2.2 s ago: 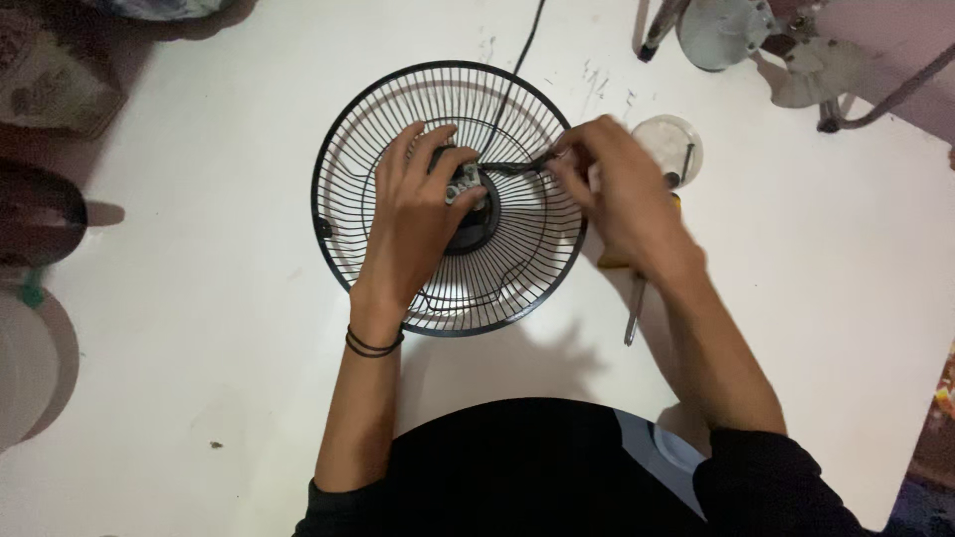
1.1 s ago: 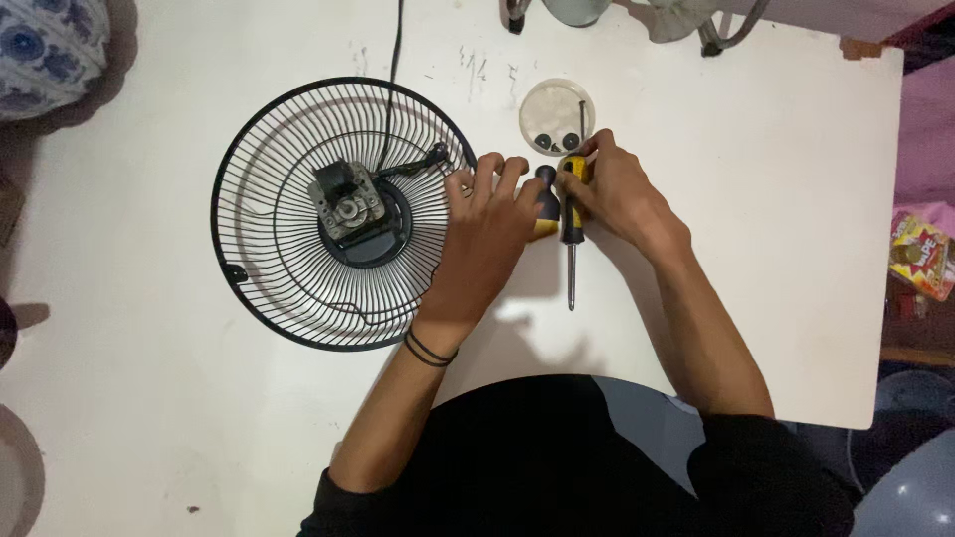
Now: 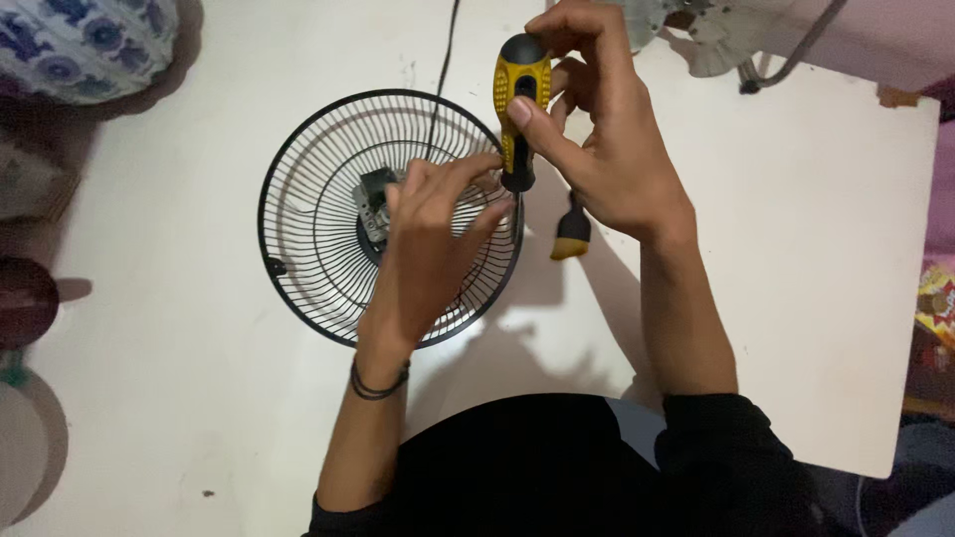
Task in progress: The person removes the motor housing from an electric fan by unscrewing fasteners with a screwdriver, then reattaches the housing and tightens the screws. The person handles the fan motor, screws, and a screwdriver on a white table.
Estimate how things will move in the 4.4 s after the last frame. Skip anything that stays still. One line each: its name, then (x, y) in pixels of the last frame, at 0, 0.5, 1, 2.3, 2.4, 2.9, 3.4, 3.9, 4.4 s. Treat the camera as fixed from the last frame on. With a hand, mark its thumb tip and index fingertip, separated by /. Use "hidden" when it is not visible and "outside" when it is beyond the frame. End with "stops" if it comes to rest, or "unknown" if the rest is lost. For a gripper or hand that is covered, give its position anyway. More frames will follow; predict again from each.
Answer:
yellow and black screwdriver: (521, 131) (417, 104) (366, 100) (339, 106) (337, 105) (332, 113) (327, 113) (324, 115) (327, 125)
left hand: (508, 212)/(497, 162) (379, 200)/(369, 180) (394, 201)/(381, 183) (394, 201)/(382, 181) (394, 201)/(382, 181) (397, 203)/(388, 183) (394, 202)/(380, 184) stops
right hand: (517, 107)/(546, 43) (443, 95)/(463, 23) (395, 101)/(409, 31) (374, 108)/(386, 37) (372, 107)/(384, 36) (366, 118)/(364, 43) (338, 132)/(343, 51) (332, 152)/(338, 57) (342, 130)/(335, 60)

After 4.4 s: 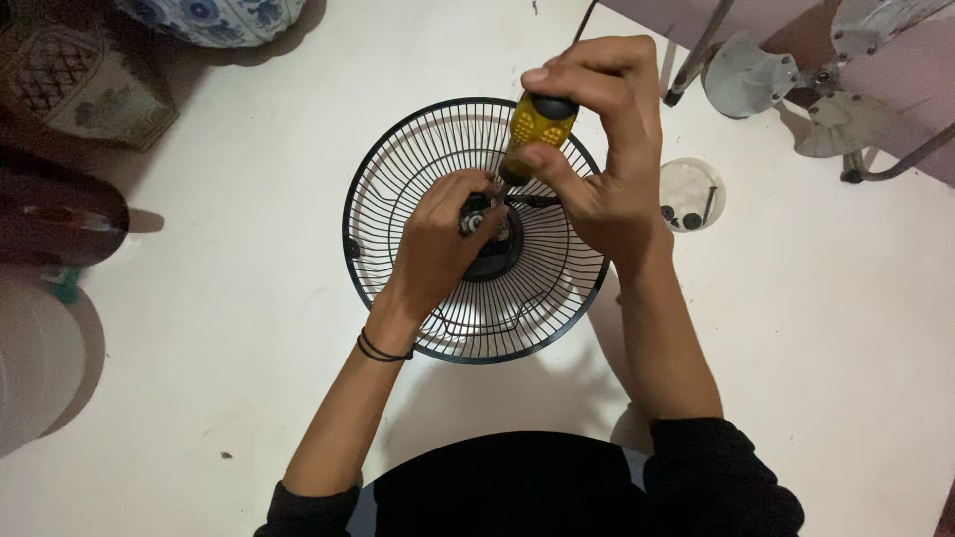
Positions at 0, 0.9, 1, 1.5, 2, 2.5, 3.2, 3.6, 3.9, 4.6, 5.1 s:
yellow and black screwdriver: (531, 146) (521, 140) (520, 133) (518, 143) (517, 140) (509, 154) (522, 149) stops
left hand: (500, 215)/(489, 190) (503, 214)/(489, 195) (503, 212)/(489, 194) (506, 217)/(491, 194) (504, 214)/(487, 195) (506, 216)/(493, 193) (507, 219)/(492, 192) (506, 216)/(491, 194) (506, 216)/(491, 195) (506, 220)/(491, 193) (515, 236)/(494, 194)
right hand: (513, 147)/(535, 78) (513, 137)/(527, 72) (541, 129)/(529, 73) (550, 133)/(531, 93) (552, 128)/(531, 88) (531, 145)/(513, 102) (518, 141)/(521, 81) (518, 148)/(524, 85) (539, 148)/(521, 98) (513, 145)/(509, 86) (526, 148)/(511, 96)

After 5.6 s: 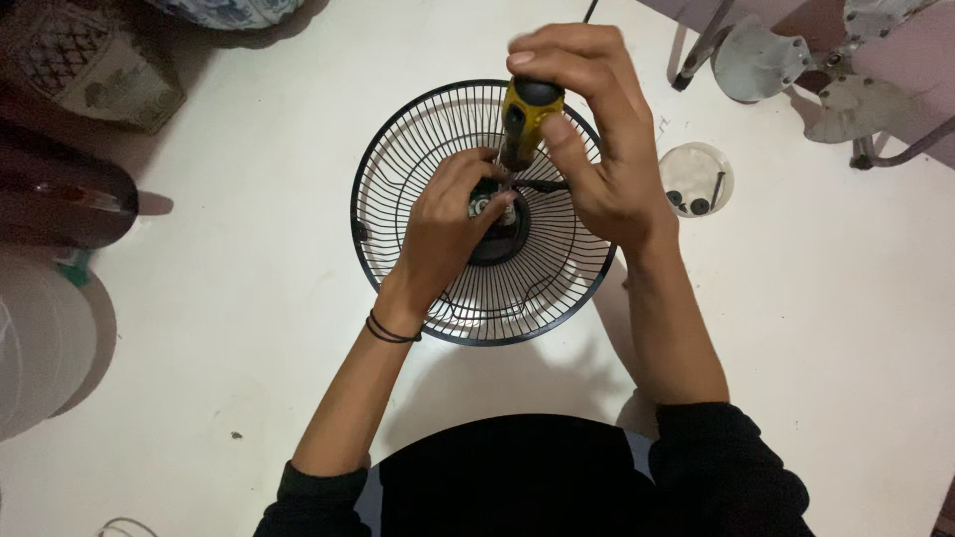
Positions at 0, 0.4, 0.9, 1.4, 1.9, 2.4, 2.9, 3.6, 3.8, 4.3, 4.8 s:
right hand: (542, 121)/(522, 72) (529, 119)/(520, 70) (525, 119)/(512, 67) (539, 115)/(520, 65) (543, 124)/(520, 76) (524, 127)/(530, 62) (510, 126)/(509, 67) (514, 137)/(518, 62) (515, 150)/(515, 73) (524, 130)/(516, 74) (544, 118)/(508, 71)

